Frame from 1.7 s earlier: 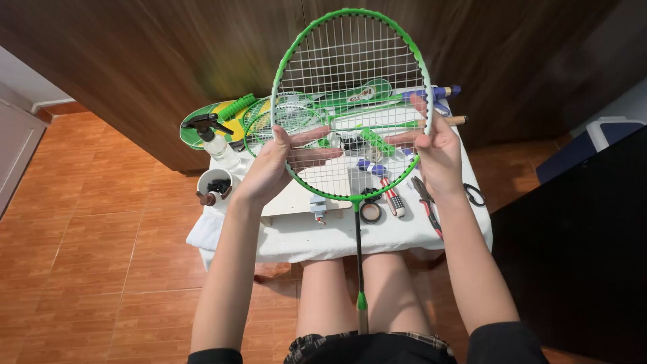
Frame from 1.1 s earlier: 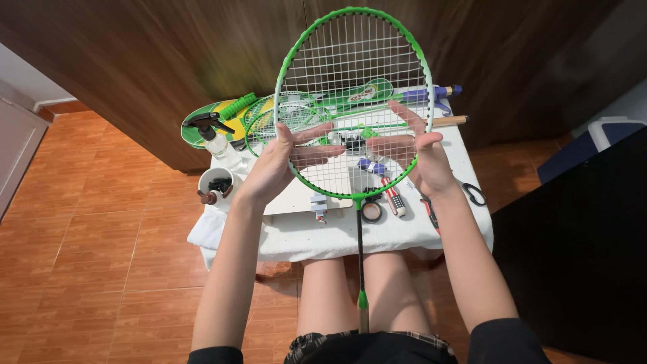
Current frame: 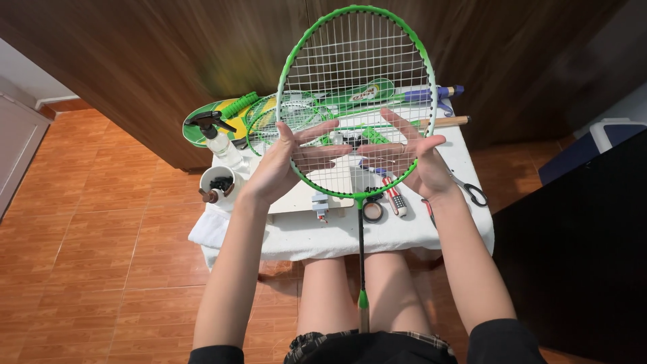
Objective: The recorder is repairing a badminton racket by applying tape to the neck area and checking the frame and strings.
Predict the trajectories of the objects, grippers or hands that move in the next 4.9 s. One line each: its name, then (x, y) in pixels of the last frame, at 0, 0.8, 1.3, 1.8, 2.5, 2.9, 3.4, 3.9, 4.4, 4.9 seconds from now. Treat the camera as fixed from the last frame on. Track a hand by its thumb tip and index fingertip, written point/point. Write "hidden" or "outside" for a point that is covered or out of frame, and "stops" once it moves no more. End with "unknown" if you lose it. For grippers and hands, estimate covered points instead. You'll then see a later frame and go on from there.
green badminton racket with black-taped shaft: (360, 208) (359, 208) (357, 209) (357, 208) (357, 208) (356, 207) (355, 207) (356, 207) (356, 207) (350, 189)
left hand: (278, 120)/(335, 124) (279, 122)/(335, 127) (278, 126)/(334, 132) (278, 126)/(334, 132) (279, 123)/(339, 135) (276, 125)/(335, 136) (279, 127)/(328, 140) (291, 136)/(319, 139) (290, 136)/(319, 139) (309, 158)/(323, 159)
right hand: (436, 136)/(382, 113) (433, 136)/(386, 117) (430, 134)/(390, 144) (431, 133)/(388, 122) (434, 134)/(385, 122) (431, 134)/(383, 122) (431, 134)/(383, 122) (431, 134)/(386, 120) (432, 136)/(385, 123) (359, 230)/(353, 211)

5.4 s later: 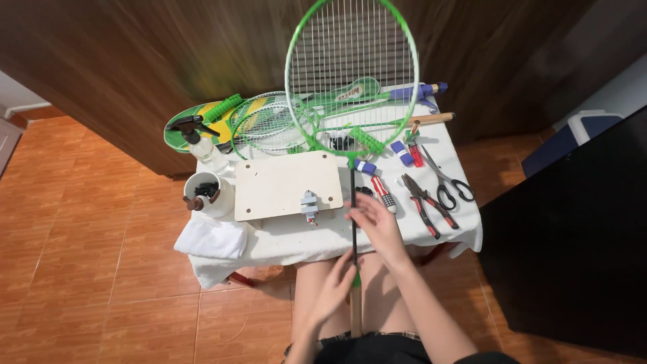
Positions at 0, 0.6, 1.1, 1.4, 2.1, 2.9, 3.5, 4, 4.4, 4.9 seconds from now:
green badminton racket with black-taped shaft: (352, 172) (341, 176) (334, 185) (329, 189) (336, 187) (345, 193) (339, 195) stops
red and black pliers: (424, 201) (424, 201) (415, 193) (413, 193) (373, 206) (369, 207) (355, 196) (353, 200) (354, 204) (359, 211)
left hand: (354, 268)/(353, 249) (319, 293)/(312, 301) (320, 298)/(316, 306) (317, 301)/(313, 310) (315, 303)/(311, 303) (304, 306)/(292, 296) (300, 308)/(291, 296) (290, 311)/(285, 301) (293, 319)/(291, 310) (305, 314)/(297, 303)
right hand: (354, 212)/(354, 195) (423, 202)/(428, 188) (419, 219)/(428, 207) (426, 212)/(433, 209) (413, 221)/(399, 225) (397, 226)/(393, 233) (380, 218)/(382, 230) (375, 223)/(380, 231) (372, 224)/(369, 234) (380, 225)/(371, 231)

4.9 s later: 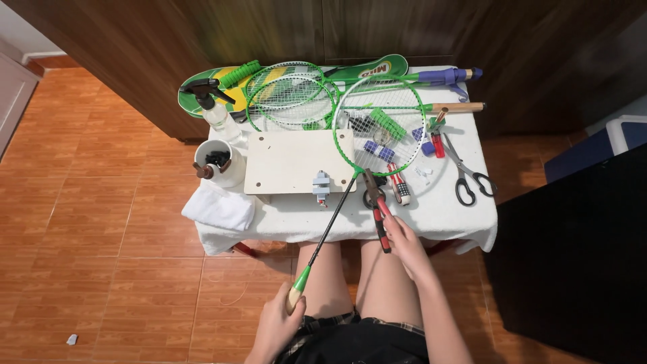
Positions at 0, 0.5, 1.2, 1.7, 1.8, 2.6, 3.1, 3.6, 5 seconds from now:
green badminton racket with black-taped shaft: (351, 185) (356, 163) (353, 181) (350, 182) (348, 181) (347, 185) (347, 184) (365, 132) (378, 120)
red and black pliers: (378, 206) (389, 214) (383, 202) (381, 198) (378, 197) (372, 204) (373, 204) (398, 219) (451, 191)
left hand: (303, 298)/(297, 286) (300, 280)/(291, 263) (289, 282)/(288, 260) (286, 276)/(277, 264) (284, 273)/(277, 270) (275, 279)/(272, 271) (277, 278)/(274, 267) (359, 265)/(353, 256) (361, 257)/(355, 247)
right hand: (390, 219)/(379, 223) (405, 235)/(396, 229) (390, 216)/(386, 229) (385, 211)/(391, 225) (382, 210)/(388, 223) (377, 217)/(373, 224) (378, 214)/(376, 228) (413, 242)/(405, 235) (445, 211)/(458, 198)

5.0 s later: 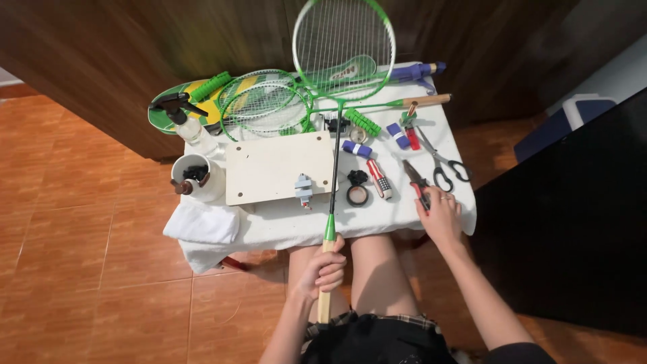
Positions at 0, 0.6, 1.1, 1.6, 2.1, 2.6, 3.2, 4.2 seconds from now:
green badminton racket with black-taped shaft: (339, 126) (323, 55) (319, 43) (291, 52) (284, 71) (281, 76) (288, 72) (288, 75)
left hand: (341, 258)/(334, 249) (370, 225)/(367, 212) (333, 198)/(340, 181) (329, 192)/(335, 180) (325, 188)/(327, 171) (322, 184)/(325, 170) (330, 181)/(326, 180) (330, 181)/(324, 185)
right hand: (417, 203)/(427, 190) (359, 242)/(350, 232) (359, 244)/(356, 231) (353, 254)/(368, 235) (350, 265)/(365, 240) (352, 269)/(365, 245) (349, 263)/(358, 246) (347, 259)/(354, 248)

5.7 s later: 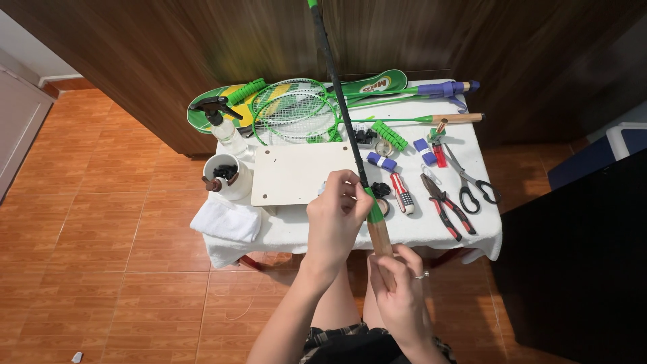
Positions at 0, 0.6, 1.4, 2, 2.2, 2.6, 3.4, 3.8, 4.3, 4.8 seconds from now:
green badminton racket with black-taped shaft: (332, 71) (338, 74) (338, 78) (337, 78) (333, 79) (344, 75) (327, 75) (353, 67) (337, 71) (329, 79)
left hand: (364, 187)/(355, 179) (364, 188)/(360, 176) (364, 184)/(356, 180) (366, 187)/(359, 184) (361, 188)/(354, 190) (362, 190)/(360, 189) (358, 190)/(351, 195) (353, 192)/(358, 179) (355, 195)/(356, 201) (336, 184)/(346, 187)
right hand: (370, 266)/(382, 255) (373, 264)/(382, 252) (368, 264)/(378, 254) (370, 263)/(379, 254) (369, 267)/(378, 256) (367, 273)/(376, 260) (367, 272)/(375, 264) (374, 281)/(383, 266) (370, 296)/(377, 277) (383, 273)/(371, 242)

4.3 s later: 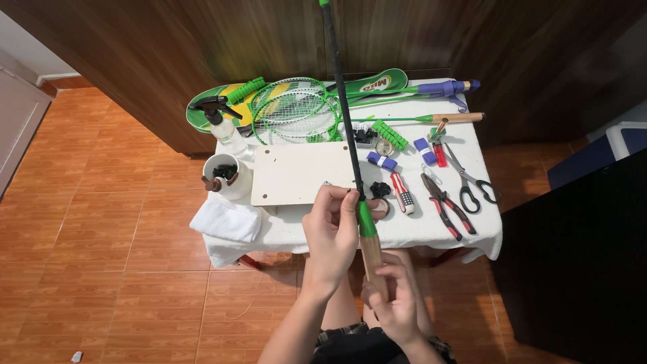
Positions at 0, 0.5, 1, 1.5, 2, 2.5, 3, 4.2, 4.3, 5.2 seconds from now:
green badminton racket with black-taped shaft: (338, 69) (329, 77) (356, 73) (392, 65) (382, 67) (371, 75) (365, 77) (347, 82) (352, 86) (366, 78)
left hand: (356, 193)/(356, 199) (337, 182)/(346, 185) (352, 185)/(360, 190) (365, 191)/(384, 194) (353, 203)/(375, 184) (386, 225)/(388, 205) (376, 208)/(379, 193) (365, 202)/(367, 197) (366, 204)/(368, 201) (363, 193)/(367, 194)
right hand: (370, 294)/(377, 275) (384, 272)/(372, 240) (367, 263)/(385, 238) (414, 277)/(373, 270) (418, 278)/(375, 270) (413, 278)/(370, 271) (413, 281)/(371, 275) (384, 266)/(380, 240) (387, 264)/(376, 244) (412, 252)/(384, 252)

